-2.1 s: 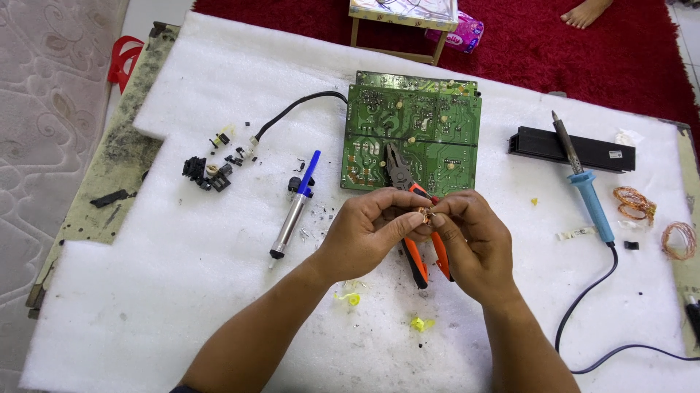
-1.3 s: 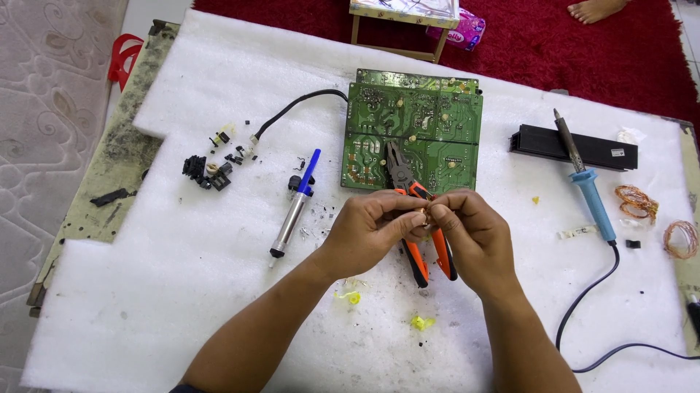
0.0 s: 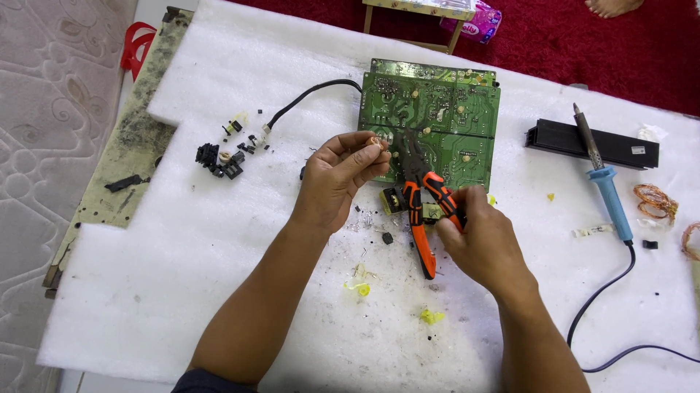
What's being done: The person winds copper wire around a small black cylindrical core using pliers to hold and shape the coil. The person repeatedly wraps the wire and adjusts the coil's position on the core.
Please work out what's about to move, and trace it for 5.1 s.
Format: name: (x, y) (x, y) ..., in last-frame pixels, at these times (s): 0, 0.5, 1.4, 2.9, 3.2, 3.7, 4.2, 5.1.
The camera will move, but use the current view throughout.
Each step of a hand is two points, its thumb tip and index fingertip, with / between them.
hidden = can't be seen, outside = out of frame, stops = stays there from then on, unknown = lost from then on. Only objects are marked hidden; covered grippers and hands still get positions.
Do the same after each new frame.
small copper wire coil on a core: (376, 144) (374, 140) (380, 141) (382, 148) (382, 151) (383, 156) (382, 153) (402, 162)
orange and black pliers: (423, 190) (407, 188) (404, 192) (400, 196) (398, 196) (404, 197) (400, 198) (423, 201)
left hand: (374, 148)/(373, 137) (374, 141)/(372, 134) (381, 145)/(372, 139) (385, 150)/(377, 146) (385, 148)/(376, 145) (383, 151)/(379, 147) (385, 151)/(379, 146) (439, 227)/(426, 187)
right hand: (447, 224)/(457, 202) (426, 232)/(430, 207) (423, 233)/(430, 209) (398, 241)/(420, 208) (397, 237)/(414, 209) (407, 232)/(418, 206) (401, 233)/(414, 205) (404, 242)/(393, 235)

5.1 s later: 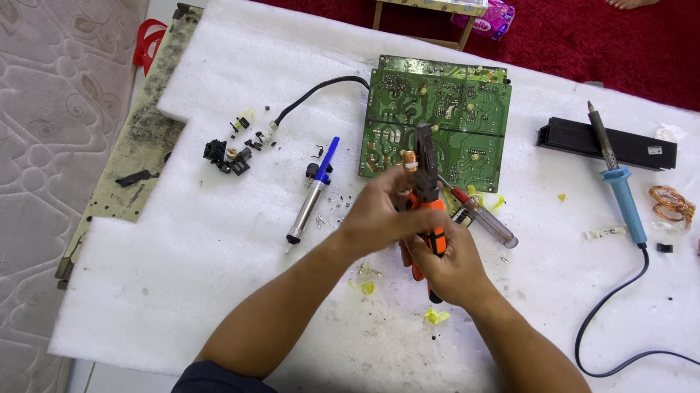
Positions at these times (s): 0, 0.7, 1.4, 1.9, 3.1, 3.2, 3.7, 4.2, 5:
small copper wire coil on a core: (409, 160) (397, 174) (381, 190) (396, 158) (427, 174) (430, 177) (433, 187) (441, 194) (438, 195)
orange and black pliers: (429, 201) (412, 205) (397, 217) (412, 198) (550, 180) (553, 182) (540, 195) (527, 199) (527, 199)
left hand: (445, 227)/(432, 187) (439, 221)/(430, 208) (447, 229)/(427, 241) (418, 176)/(390, 133) (414, 180)/(433, 161) (415, 182)/(436, 164) (419, 192)/(440, 173) (429, 197)/(447, 183) (433, 198)/(437, 184)
right hand: (410, 242)/(399, 234) (393, 264)/(392, 263) (374, 278)/(382, 289) (383, 250)/(381, 248) (547, 206)/(555, 210) (548, 204)/(556, 202) (546, 209)/(541, 216) (499, 188)/(508, 188) (446, 203)/(447, 194)

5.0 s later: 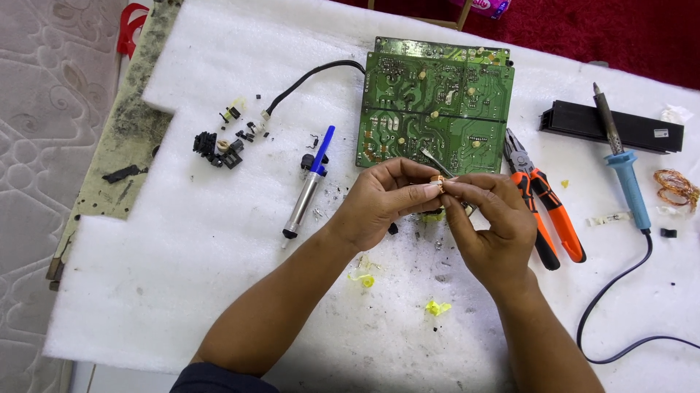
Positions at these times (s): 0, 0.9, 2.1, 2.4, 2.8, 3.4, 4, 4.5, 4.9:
small copper wire coil on a core: (437, 184) (438, 191) (445, 202) (442, 192) (442, 188) (418, 156) (438, 180) (446, 189) (442, 189)
left hand: (432, 187)/(437, 172) (435, 188)/(435, 175) (441, 193)/(441, 185) (437, 182)/(447, 173) (440, 198)/(442, 170) (408, 161)/(422, 155) (444, 190)/(439, 162) (448, 199)/(447, 173) (442, 194)/(445, 177)
right hand: (446, 193)/(448, 184) (445, 193)/(448, 184) (456, 201)/(462, 209) (464, 194)/(463, 200) (456, 189)/(459, 184) (441, 227)/(442, 227) (448, 189)/(453, 185) stops

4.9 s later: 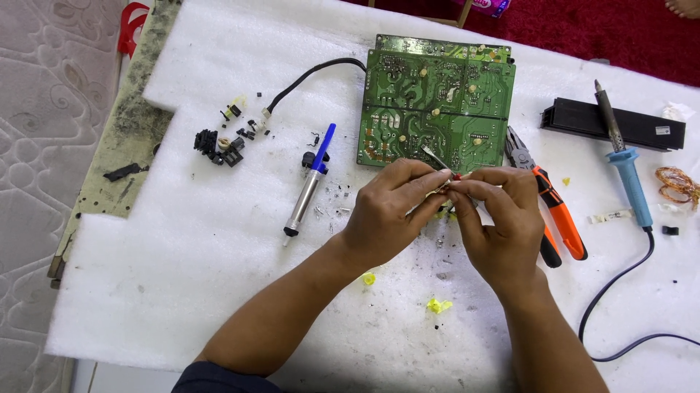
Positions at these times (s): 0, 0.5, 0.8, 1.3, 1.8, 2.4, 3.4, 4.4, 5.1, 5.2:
small copper wire coil on a core: (444, 187) (447, 192) (447, 189) (423, 158) (437, 174) (436, 175) (424, 164) (447, 182) (435, 176) (435, 175)
left hand: (444, 192)/(447, 174) (447, 195)/(451, 176) (444, 196)/(448, 172) (421, 168)/(421, 144) (438, 185)/(440, 158) (437, 186)/(438, 160) (424, 173)/(425, 148) (447, 193)/(451, 167) (434, 187)/(436, 164) (433, 185)/(436, 161)
right hand: (453, 188)/(458, 182) (441, 200)/(460, 207) (454, 213)/(453, 218) (443, 193)/(442, 186) (444, 189)/(440, 182) (445, 188)/(441, 185) (445, 191)/(454, 173) (450, 189)/(452, 185) (437, 196)/(435, 187) (439, 194)/(435, 186)

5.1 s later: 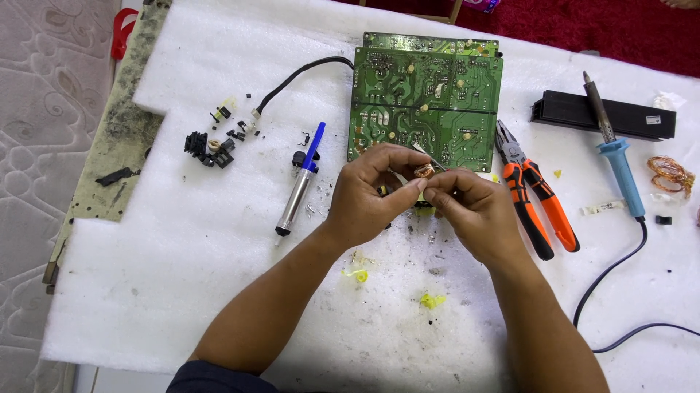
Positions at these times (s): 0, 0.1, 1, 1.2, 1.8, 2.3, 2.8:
small copper wire coil on a core: (423, 171) (422, 170) (430, 185) (427, 183) (416, 170) (415, 163) (428, 179)
left hand: (421, 182)/(423, 159) (420, 181)/(423, 156) (431, 190)/(433, 173) (426, 187)/(429, 173) (416, 183)/(416, 162) (414, 177)/(414, 152) (429, 193)/(432, 164)
right hand: (426, 191)/(424, 183) (427, 190)/(424, 181) (431, 206)/(441, 209) (436, 189)/(445, 203) (445, 212)/(437, 217) (440, 186)/(447, 167) (430, 190)/(433, 191)

